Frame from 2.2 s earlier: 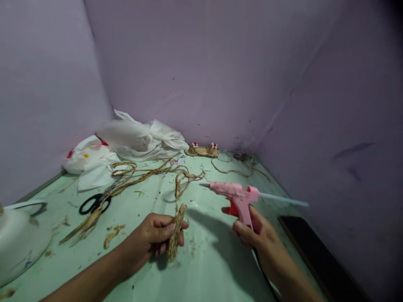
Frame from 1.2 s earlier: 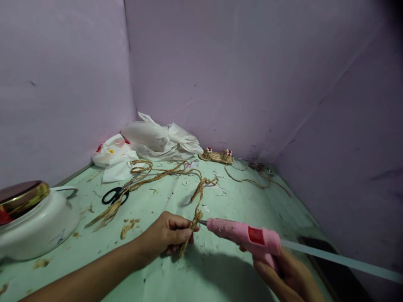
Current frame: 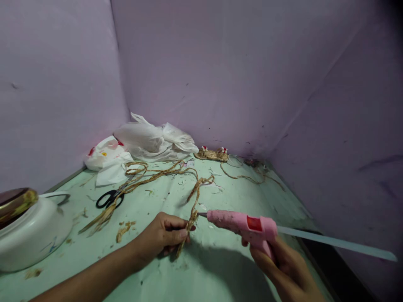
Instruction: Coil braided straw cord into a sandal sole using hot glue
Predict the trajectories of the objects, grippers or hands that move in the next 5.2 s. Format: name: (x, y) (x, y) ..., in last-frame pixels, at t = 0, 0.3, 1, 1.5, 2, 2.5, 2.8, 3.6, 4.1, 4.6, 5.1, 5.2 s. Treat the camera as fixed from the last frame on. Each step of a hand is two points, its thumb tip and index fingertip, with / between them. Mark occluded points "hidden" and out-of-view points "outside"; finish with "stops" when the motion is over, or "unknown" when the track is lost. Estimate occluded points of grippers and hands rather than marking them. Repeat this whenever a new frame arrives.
pink hot glue gun: (248, 226) (249, 225) (249, 219) (253, 216) (254, 217) (251, 217) (254, 199) hidden hidden hidden (252, 206) (252, 206)
left hand: (192, 232)/(188, 244) (192, 232)/(189, 244) (189, 233)/(192, 242) (190, 234)/(193, 236) (188, 235)/(192, 236) (190, 234)/(193, 236) (192, 236)/(194, 237) (190, 236)/(192, 251) (190, 233)/(187, 249) (188, 230)/(189, 246) (185, 230)/(191, 237) (185, 229)/(190, 235)
right hand: (251, 250)/(242, 235) (252, 250)/(242, 232) (252, 239)/(242, 238) (261, 239)/(240, 235) (262, 240)/(247, 242) (262, 239)/(248, 241) (254, 209)/(245, 214) (206, 206)/(194, 206) (207, 199)/(200, 208) (209, 199)/(202, 206) (204, 208)/(202, 207) (205, 209)/(200, 208)

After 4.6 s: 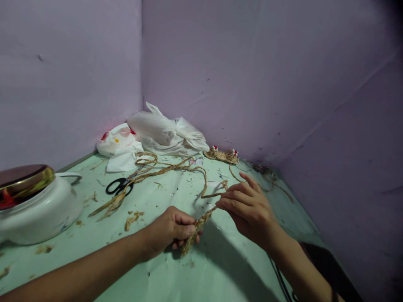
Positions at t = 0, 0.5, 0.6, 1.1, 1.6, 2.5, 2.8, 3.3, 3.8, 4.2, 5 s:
coiled straw sandal sole: (193, 235) (195, 233) (194, 230) (190, 225) (193, 227) (197, 234) (197, 242) (200, 246) (198, 237) (196, 230) (202, 222)
long braided straw cord: (176, 168) (175, 168) (174, 167) (179, 167) (181, 166) stops
left hand: (202, 229)/(199, 245) (200, 229)/(201, 236) (200, 228)/(201, 234) (192, 221)/(193, 226) (195, 225)/(195, 230) (203, 232)/(202, 235) (203, 241)/(202, 249) (207, 245)/(200, 259) (204, 235)/(204, 241) (201, 229)/(201, 233) (208, 229)/(198, 240)
right hand: (225, 201)/(217, 207) (218, 209)/(216, 208) (220, 210)/(214, 209) (216, 210)/(206, 202) (219, 210)/(209, 202) (225, 208)/(215, 204) (230, 207)/(219, 204) (227, 206)/(217, 205) (233, 208)/(224, 207) (229, 211)/(221, 210) (207, 225)/(201, 216)

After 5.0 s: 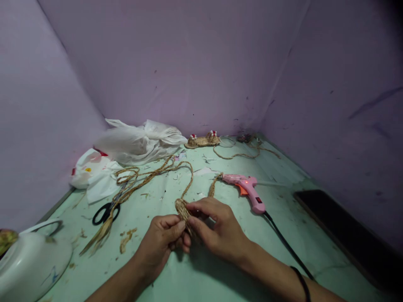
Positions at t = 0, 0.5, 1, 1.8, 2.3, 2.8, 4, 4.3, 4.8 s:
coiled straw sandal sole: (186, 218) (195, 241) (196, 243) (196, 244) (195, 244) (193, 245) (188, 242) (187, 242) (202, 240)
left hand: (192, 223)/(190, 236) (177, 243)/(177, 250) (186, 247)/(189, 243) (186, 252)/(192, 255) (188, 252)/(191, 252) (186, 252)/(191, 251) (176, 241)/(183, 246) (179, 239)/(183, 246) (185, 236)/(182, 249)
right hand: (191, 219)/(184, 212) (201, 250)/(192, 238) (208, 245)/(200, 237) (200, 246)/(197, 245) (200, 246)/(197, 244) (198, 247)/(194, 244) (207, 259)/(184, 244) (199, 251)/(183, 251) (234, 243)/(209, 233)

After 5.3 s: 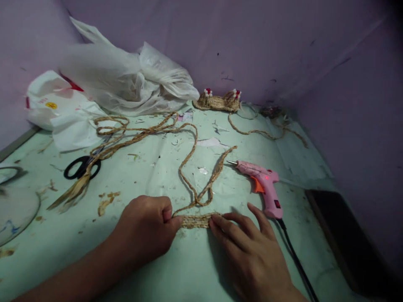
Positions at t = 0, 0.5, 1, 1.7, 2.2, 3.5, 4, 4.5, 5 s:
coiled straw sandal sole: (196, 221) (207, 220) (209, 217) (202, 221) stops
left hand: (175, 216)/(160, 227) (190, 224)/(196, 226) (199, 232)/(201, 230) stops
right hand: (226, 240)/(205, 227) (220, 224)/(213, 213) (225, 216)/(213, 210) (210, 228)/(203, 223) (204, 226)/(200, 224) (203, 225)/(202, 225) (203, 226)/(206, 228) (205, 227)/(207, 228) (205, 226)/(203, 224)

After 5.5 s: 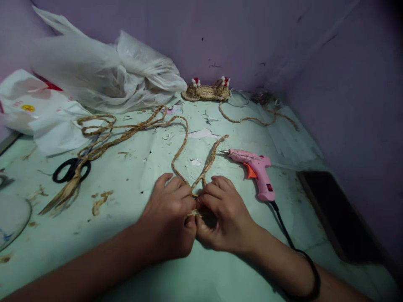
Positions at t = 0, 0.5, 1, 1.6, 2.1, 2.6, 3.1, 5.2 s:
coiled straw sandal sole: (195, 214) (193, 213) (194, 214) (193, 214) (188, 217) (179, 214) (184, 221) (177, 219)
long braided straw cord: (151, 125) (151, 125) (151, 125) (151, 125) (151, 125) (151, 125) (151, 125) (176, 149)
left hand: (191, 215)/(193, 217) (191, 217)/(192, 217) (190, 217)/(191, 217) (191, 220)/(193, 221) (191, 218)/(196, 209) (176, 225)/(170, 223) (172, 220)/(164, 227) (162, 213)/(150, 231)
right hand: (202, 216)/(202, 216) (201, 217)/(201, 217) (201, 216)/(201, 216) (202, 218)/(201, 219) (201, 217)/(202, 217) (197, 218)/(194, 220) (202, 201)/(203, 193) (250, 123)/(257, 129)

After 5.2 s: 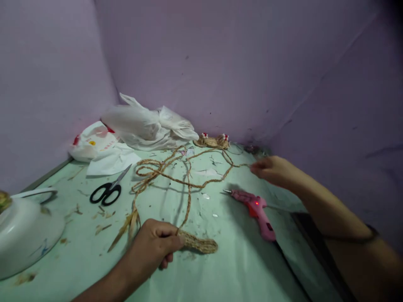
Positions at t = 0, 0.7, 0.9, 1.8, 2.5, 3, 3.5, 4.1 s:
pink hot glue gun: (254, 204) (276, 206) (256, 230) (238, 242) (239, 242) (244, 244) (252, 247) (257, 249)
left hand: (185, 235)/(173, 253) (188, 243)/(182, 252) (186, 243)/(183, 252) (184, 242)/(177, 257) (182, 241)/(180, 252) stops
right hand: (247, 169)/(253, 173) (263, 224)/(260, 223) (263, 267)/(241, 238) (243, 264)/(236, 272) (243, 263)/(234, 268) (248, 265)/(237, 267) (257, 270)/(245, 272) (261, 270)/(252, 277)

